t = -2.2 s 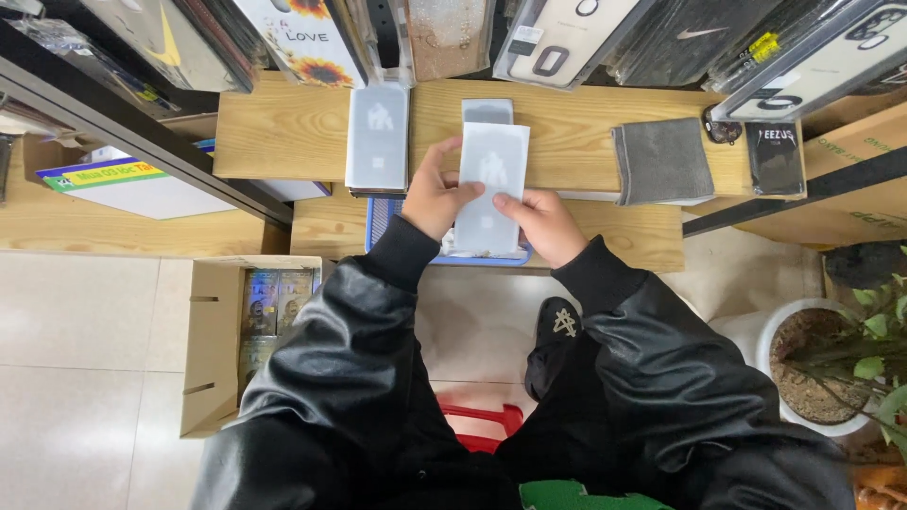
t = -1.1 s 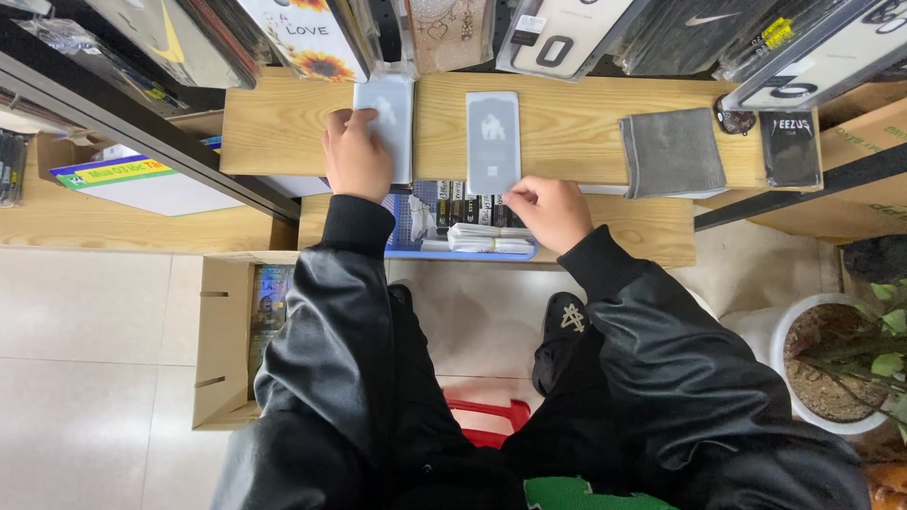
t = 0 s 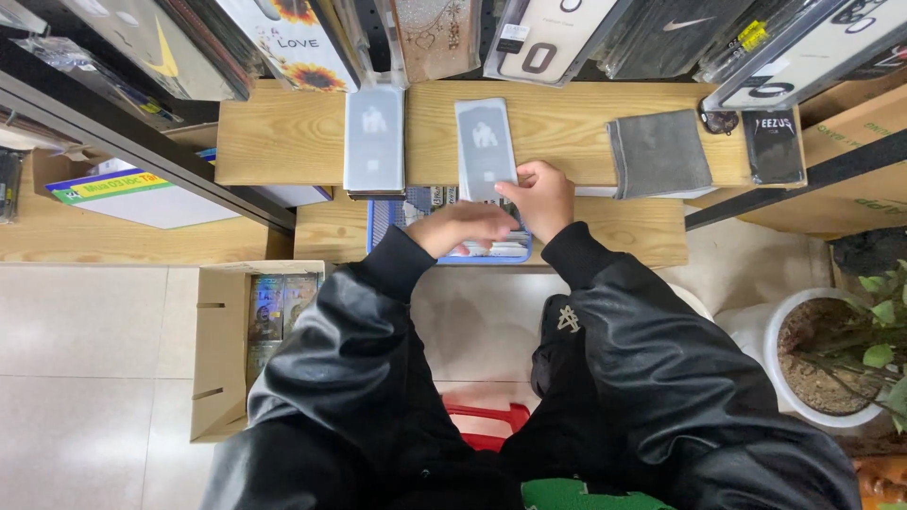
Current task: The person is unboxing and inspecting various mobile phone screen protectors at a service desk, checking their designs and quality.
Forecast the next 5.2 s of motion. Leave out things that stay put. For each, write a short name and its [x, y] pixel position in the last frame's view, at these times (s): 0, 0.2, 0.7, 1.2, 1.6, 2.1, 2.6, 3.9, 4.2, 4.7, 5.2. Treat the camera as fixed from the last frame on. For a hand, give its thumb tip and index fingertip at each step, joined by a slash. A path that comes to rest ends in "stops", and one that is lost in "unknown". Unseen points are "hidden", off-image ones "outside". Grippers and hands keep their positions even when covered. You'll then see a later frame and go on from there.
translucent white sleeve: [485, 149] [486, 150] [493, 156] [463, 192] hidden [503, 158] [492, 177] [536, 256] [535, 267] [523, 192] [455, 159]
black glass screen protector with gorilla logo: [485, 149] [487, 150] [493, 156] [463, 195] hidden [505, 146] [490, 155] [566, 207] [604, 191] [528, 187] [454, 139]
left hand: [512, 226]/[516, 224] [505, 255]/[510, 253] [465, 169]/[463, 195] [461, 165]/[471, 184] [467, 180]/[517, 180] [475, 205]/[526, 204] [462, 205]/[502, 194] [526, 287]/[575, 288] [527, 289]/[578, 299] [495, 235]/[563, 266] [481, 229]/[548, 253]
right hand: [497, 187]/[519, 173] [506, 186]/[520, 176] [519, 184]/[519, 179] [508, 288]/[470, 264] [480, 281]/[487, 302] [478, 286]/[481, 300] [514, 254]/[508, 258] [628, 173]/[562, 169] [686, 145]/[624, 132] [571, 182]/[513, 201] [558, 208]/[502, 193]

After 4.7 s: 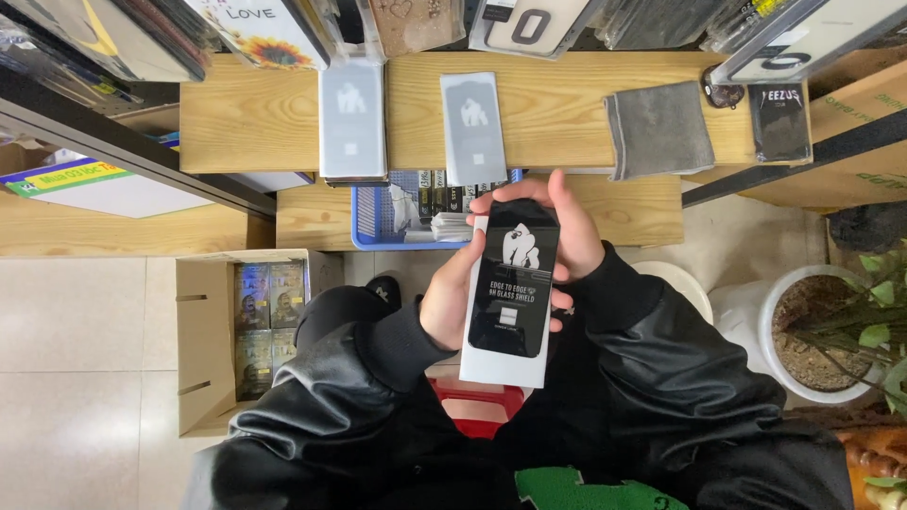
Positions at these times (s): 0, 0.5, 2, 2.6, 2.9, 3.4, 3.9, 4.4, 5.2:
translucent white sleeve: [505, 312] [487, 302] [426, 253] [456, 278] [446, 273] [425, 260] [438, 267] [453, 280] [440, 264]
black glass screen protector with gorilla logo: [514, 278] [496, 289] [436, 241] [467, 267] [458, 262] [435, 246] [443, 254] [465, 270] [444, 248]
left hand: [484, 228]/[558, 259] [469, 221]/[541, 246] [380, 192]/[436, 163] [425, 207]/[484, 189] [409, 198]/[469, 176] [380, 195]/[443, 170] [393, 200]/[454, 179] [432, 211]/[500, 226] [394, 193]/[463, 177]
right hand: [566, 166]/[504, 188] [553, 198]/[491, 180] [469, 391]/[415, 332] [488, 268]/[465, 188] [467, 341]/[425, 264] [465, 389]/[406, 329] [469, 359]/[415, 305] [502, 282]/[454, 225] [456, 385]/[405, 335]

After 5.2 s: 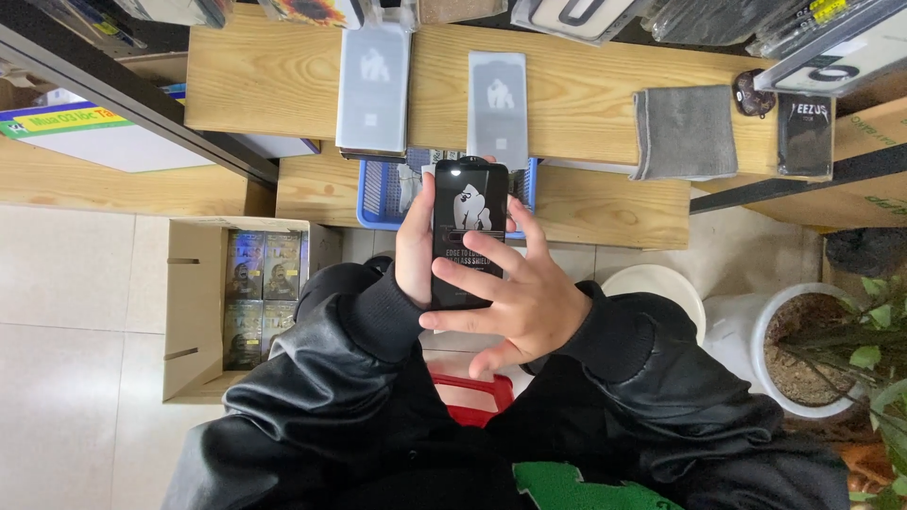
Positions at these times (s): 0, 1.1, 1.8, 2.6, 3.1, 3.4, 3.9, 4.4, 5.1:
translucent white sleeve: [463, 252] [477, 273] [478, 260] [457, 238] [437, 230] [427, 225] [436, 231] stops
black glass screen protector with gorilla logo: [469, 235] [502, 270] [485, 244] [466, 221] [439, 205] [425, 197] [442, 203] [427, 202] [440, 205]
left hand: [423, 172]/[496, 163] [488, 215]/[537, 252] [442, 187]/[509, 188] [420, 166]/[485, 167] [392, 161]/[474, 153] [370, 152]/[414, 113] [382, 158]/[415, 121] [359, 153]/[411, 117] [376, 159]/[421, 125]
right hand: [473, 378]/[422, 322] [528, 274]/[505, 194] [528, 249]/[526, 161] [534, 299]/[495, 199] [530, 334]/[484, 243] [539, 345]/[485, 262] [499, 363]/[454, 291] [518, 343]/[481, 267] [508, 354]/[473, 282]

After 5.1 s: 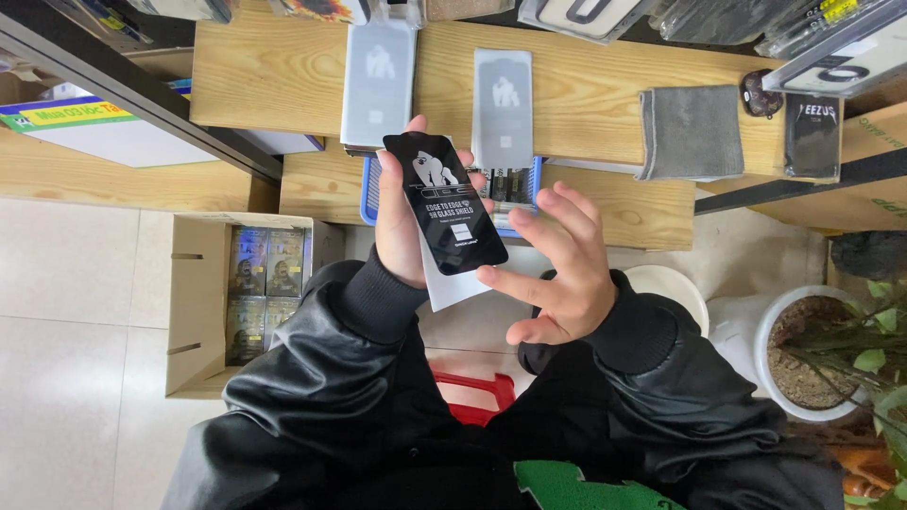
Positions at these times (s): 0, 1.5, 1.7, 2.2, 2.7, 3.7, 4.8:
translucent white sleeve: [437, 232] [477, 244] [489, 245] [493, 219] [470, 210] stops
black glass screen protector with gorilla logo: [444, 203] [501, 247] [509, 259] [510, 223] [532, 231] [579, 218] [575, 215]
left hand: [381, 156]/[426, 121] [516, 250]/[509, 154] [540, 284]/[529, 174] [543, 256]/[499, 139] [493, 210]/[482, 140] [479, 192]/[467, 138] [478, 191]/[473, 138]
right hand: [511, 352]/[477, 280] [538, 300]/[497, 232] [551, 284]/[519, 208] [550, 197]/[547, 214] [580, 205]/[528, 154] [660, 178]/[531, 189] [645, 177]/[546, 183]

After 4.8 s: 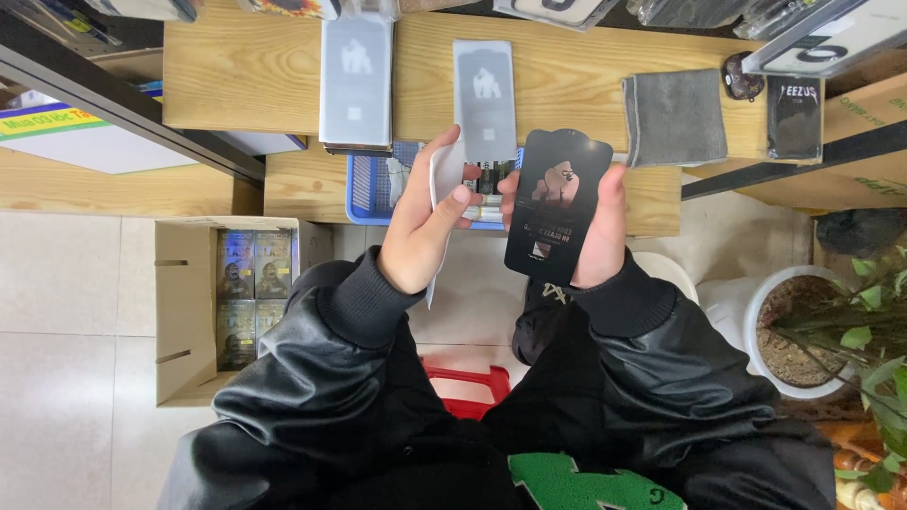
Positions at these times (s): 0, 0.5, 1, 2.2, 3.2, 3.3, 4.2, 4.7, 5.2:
translucent white sleeve: [445, 210] [445, 210] [445, 211] [446, 210] [445, 210] [445, 210] [422, 198] [434, 207] [455, 215]
black glass screen protector with gorilla logo: [557, 207] [554, 207] [555, 208] [524, 220] [510, 221] [509, 227] [572, 149] [603, 160] [617, 165]
left hand: [458, 186]/[451, 133] [460, 187]/[453, 133] [458, 185]/[453, 133] [466, 187]/[458, 131] [462, 188]/[454, 133] [460, 187]/[453, 132] [425, 170]/[414, 124] [434, 173]/[441, 134] [458, 178]/[489, 173]
right hand: [625, 166]/[527, 176] [617, 165]/[518, 171] [619, 159]/[515, 172] [484, 263]/[535, 173] [477, 244]/[515, 177] [478, 243]/[520, 180] [600, 193]/[638, 106] [679, 131]/[582, 108] [677, 138]/[580, 110]

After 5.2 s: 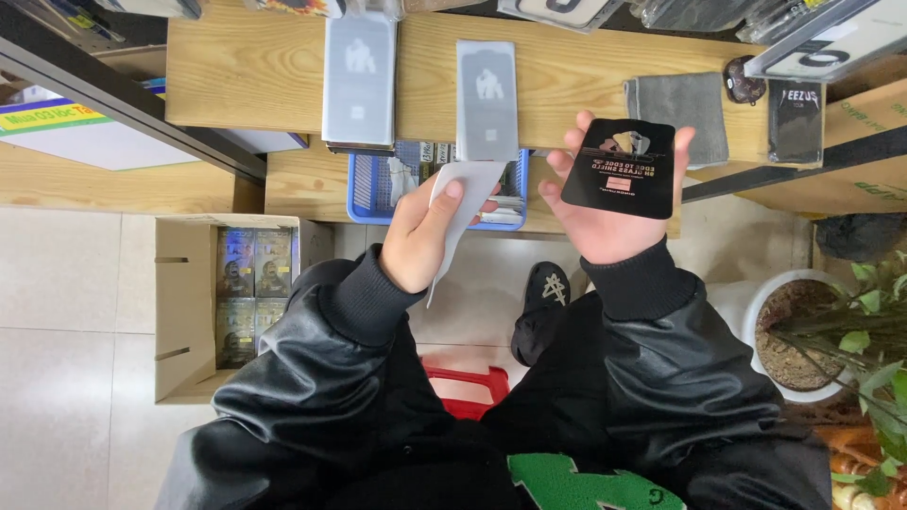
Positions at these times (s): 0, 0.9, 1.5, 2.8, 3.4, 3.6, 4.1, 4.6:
translucent white sleeve: [458, 215] [458, 215] [445, 200] [452, 196] [461, 200] [463, 199] [472, 202] [475, 204]
black glass screen protector with gorilla logo: [619, 167] [621, 163] [545, 179] [599, 194] [605, 202] [611, 180] [597, 172] [570, 174]
left hand: [461, 178]/[492, 174] [460, 181]/[491, 171] [474, 206]/[474, 168] [485, 203]/[470, 163] [464, 189]/[488, 169] [458, 190]/[486, 161] [474, 199]/[491, 166] [483, 207]/[498, 175]
right hand: [680, 141]/[584, 111] [684, 140]/[586, 116] [613, 142]/[538, 155] [660, 159]/[554, 139] [679, 160]/[569, 133] [702, 156]/[615, 111] [681, 157]/[629, 135] [595, 195]/[622, 124]

